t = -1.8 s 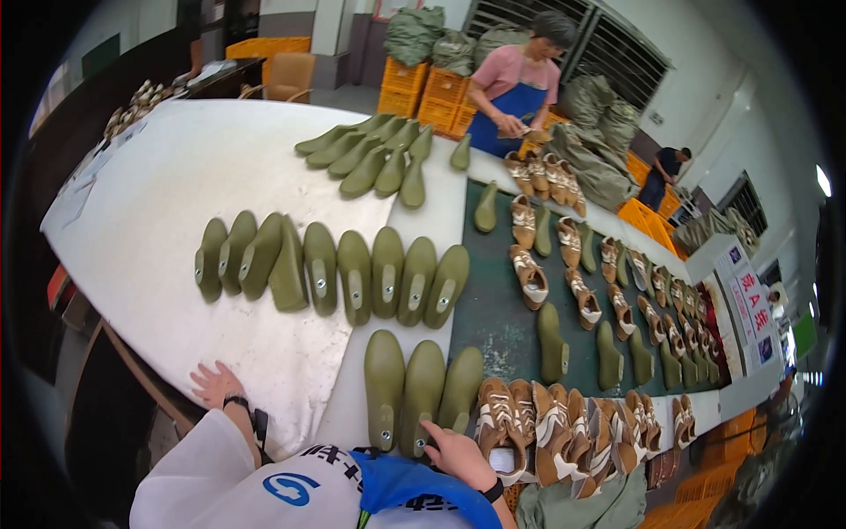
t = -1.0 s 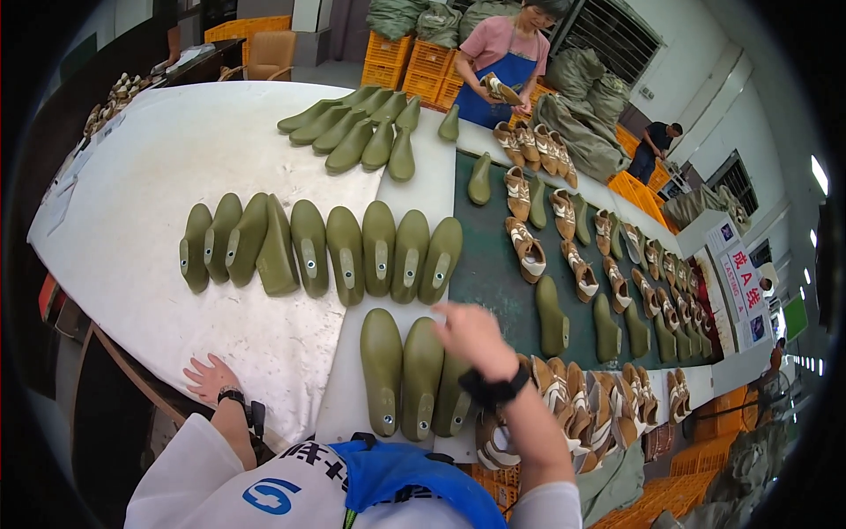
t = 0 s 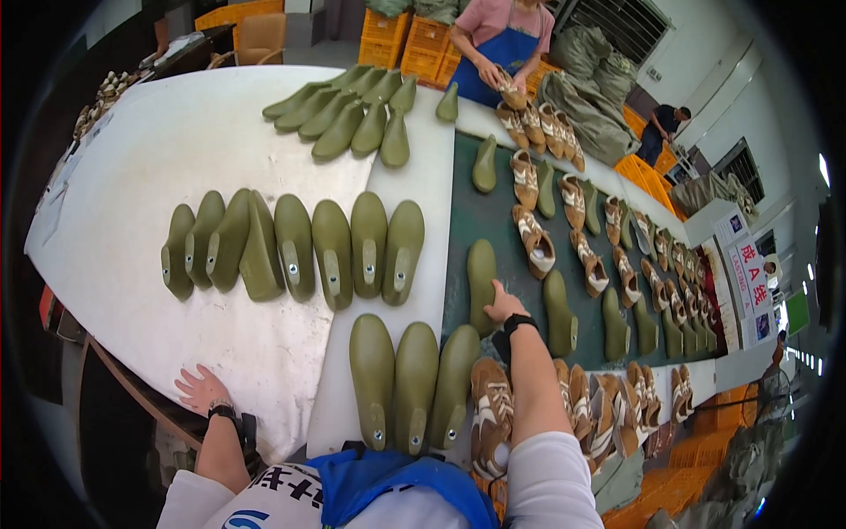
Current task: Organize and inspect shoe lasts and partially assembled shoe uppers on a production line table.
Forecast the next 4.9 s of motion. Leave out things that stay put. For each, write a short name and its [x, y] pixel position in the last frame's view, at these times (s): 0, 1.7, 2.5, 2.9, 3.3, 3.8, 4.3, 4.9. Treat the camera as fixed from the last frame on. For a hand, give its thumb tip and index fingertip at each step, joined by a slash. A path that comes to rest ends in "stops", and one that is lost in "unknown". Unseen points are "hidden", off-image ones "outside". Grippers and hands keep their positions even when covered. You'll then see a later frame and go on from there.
green shoe last: [481, 284] [509, 303] stops
brown and white shoe upper: [490, 417] [482, 248] [479, 236] stops
right hand: [488, 309]/[495, 280] [489, 273]/[495, 262] [442, 388]/[438, 362] [429, 411]/[440, 378] [430, 410]/[434, 384] [417, 410]/[420, 378] [340, 308]/[340, 294] [263, 334]/[248, 318]

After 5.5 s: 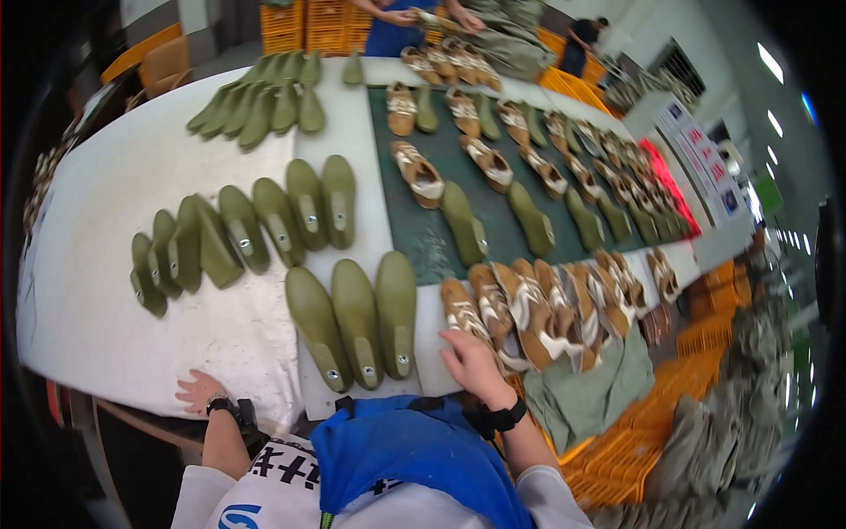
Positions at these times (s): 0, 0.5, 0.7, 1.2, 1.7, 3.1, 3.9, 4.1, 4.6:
brown and white shoe upper: [464, 320] [468, 335] [431, 331] [436, 321] [427, 312] stops
brown and white shoe upper: [494, 311] [495, 315] [469, 314] [480, 322] [463, 308] stops
brown and white shoe upper: hidden [534, 319] [534, 319] [538, 332] [517, 318] [494, 306] stops
brown and white shoe upper: [605, 302] [605, 302] [605, 302] [605, 302] [605, 302] [616, 311] [594, 312] [594, 319] [598, 311]
left hand: [191, 370]/[177, 381] [190, 368]/[176, 378] [189, 366]/[173, 369] [483, 365]/[499, 338] [492, 363]/[493, 346] [520, 341]/[539, 322] [533, 338]/[539, 323] [531, 337]/[535, 324] [523, 325]/[523, 294]
right hand: [445, 353]/[443, 334] [493, 359]/[509, 348] [447, 359]/[460, 350] [523, 352]/[527, 342] [588, 351]/[596, 344] [582, 337]/[585, 341] [593, 318]/[590, 320] [598, 316]/[595, 320] [610, 305]/[615, 297]

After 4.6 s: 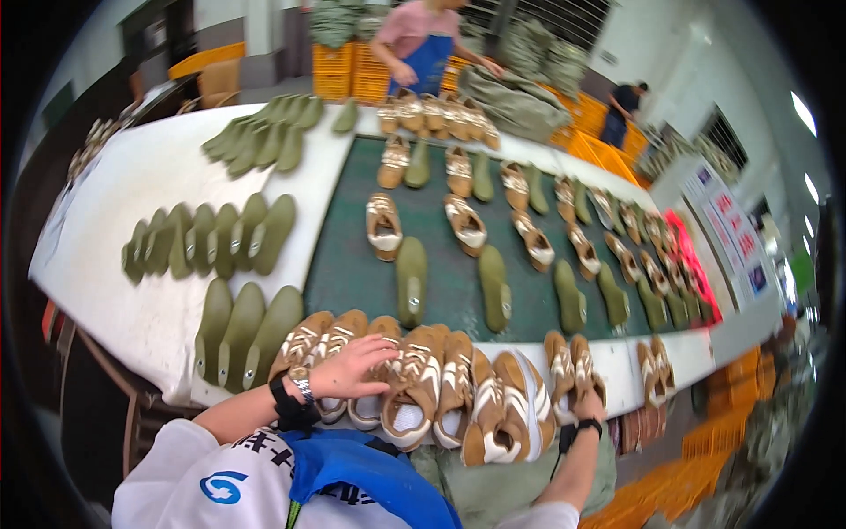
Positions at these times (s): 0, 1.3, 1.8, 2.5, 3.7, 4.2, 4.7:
green shoe last: [272, 335] [279, 337] [286, 315] [348, 256] [309, 258] stops
brown and white shoe upper: [414, 384] [444, 385] stops
brown and white shoe upper: [525, 403] [525, 403] [525, 403] hidden [520, 415] [502, 353] [238, 336]
left hand: [387, 389]/[396, 355] [161, 326]/[150, 319] unknown
right hand: [573, 397]/[583, 389] [266, 379]/[277, 349] [308, 322]/[313, 328] [347, 277]/[360, 249] [493, 451]/[517, 446] [467, 407]/[482, 410] [241, 387]/[254, 378]

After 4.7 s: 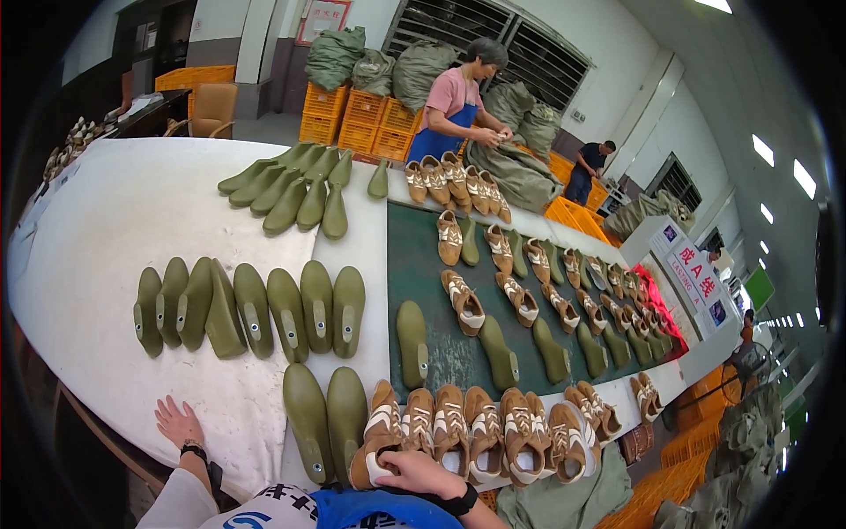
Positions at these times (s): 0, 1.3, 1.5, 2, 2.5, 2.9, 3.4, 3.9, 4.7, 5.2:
green shoe last: [412, 344] [412, 344] [412, 344] [412, 344] [412, 344] [412, 344] [412, 344] [412, 344] [439, 340] [446, 344]
brown and white shoe upper: [378, 434] [352, 419] [383, 385] [374, 417] [420, 290] [401, 288] [412, 278] stops
right hand: [376, 481]/[385, 467] [365, 472]/[363, 457] [386, 442]/[389, 427] [380, 461]/[378, 450] [419, 315]/[424, 306] [408, 309]/[405, 299] [366, 360]/[357, 351] [330, 456]/[323, 432] [440, 360]/[452, 335] [324, 437]/[319, 414]

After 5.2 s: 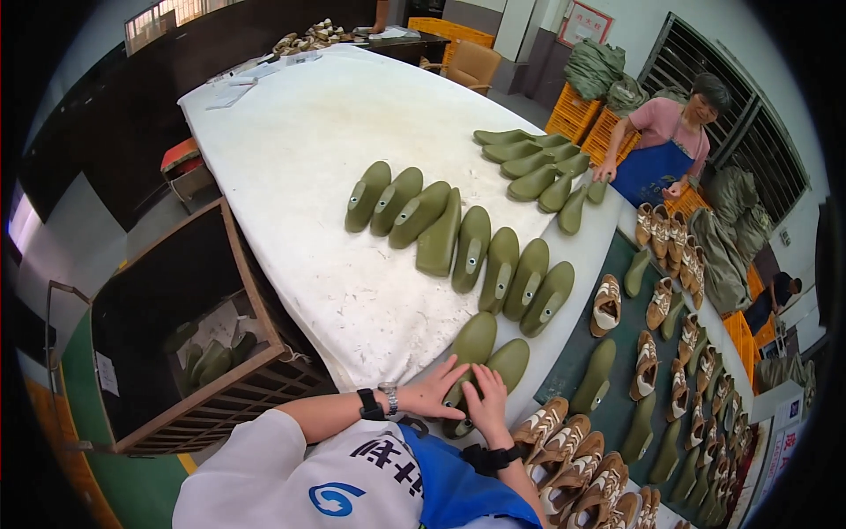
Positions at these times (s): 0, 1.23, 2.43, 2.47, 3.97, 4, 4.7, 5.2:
green shoe last: [494, 380] [518, 392] stops
green shoe last: [467, 354] [493, 369] stops
green shoe last: [547, 298] [555, 310] [561, 315] stops
green shoe last: [526, 279] [537, 286] [544, 290] stops
green shoe last: [498, 270] [508, 276] [516, 278] stops
green shoe last: [471, 249] [489, 252] [493, 258] stops
green shoe last: [419, 214] [419, 214] [419, 214] [420, 204] [430, 225] [432, 227] stops
green shoe last: [395, 201] [395, 201] [395, 201] [395, 201] [413, 209] stops
green shoe last: [366, 196] [366, 196] [366, 196] [366, 196] [385, 200] [390, 201] [385, 207] [385, 207]
left hand: [461, 418]/[463, 363] [481, 277]/[474, 248] [451, 240]/[442, 222] [443, 230]/[436, 210] [374, 219]/[371, 200] [384, 224]/[381, 201] [466, 413]/[490, 393] [471, 401]/[492, 385]
right hand: [463, 385]/[474, 364] [481, 403]/[485, 397] [482, 401]/[485, 395] [483, 402]/[486, 396] [476, 393]/[477, 388] [479, 393]/[480, 388] [484, 394]/[488, 385] [482, 388]/[486, 379]

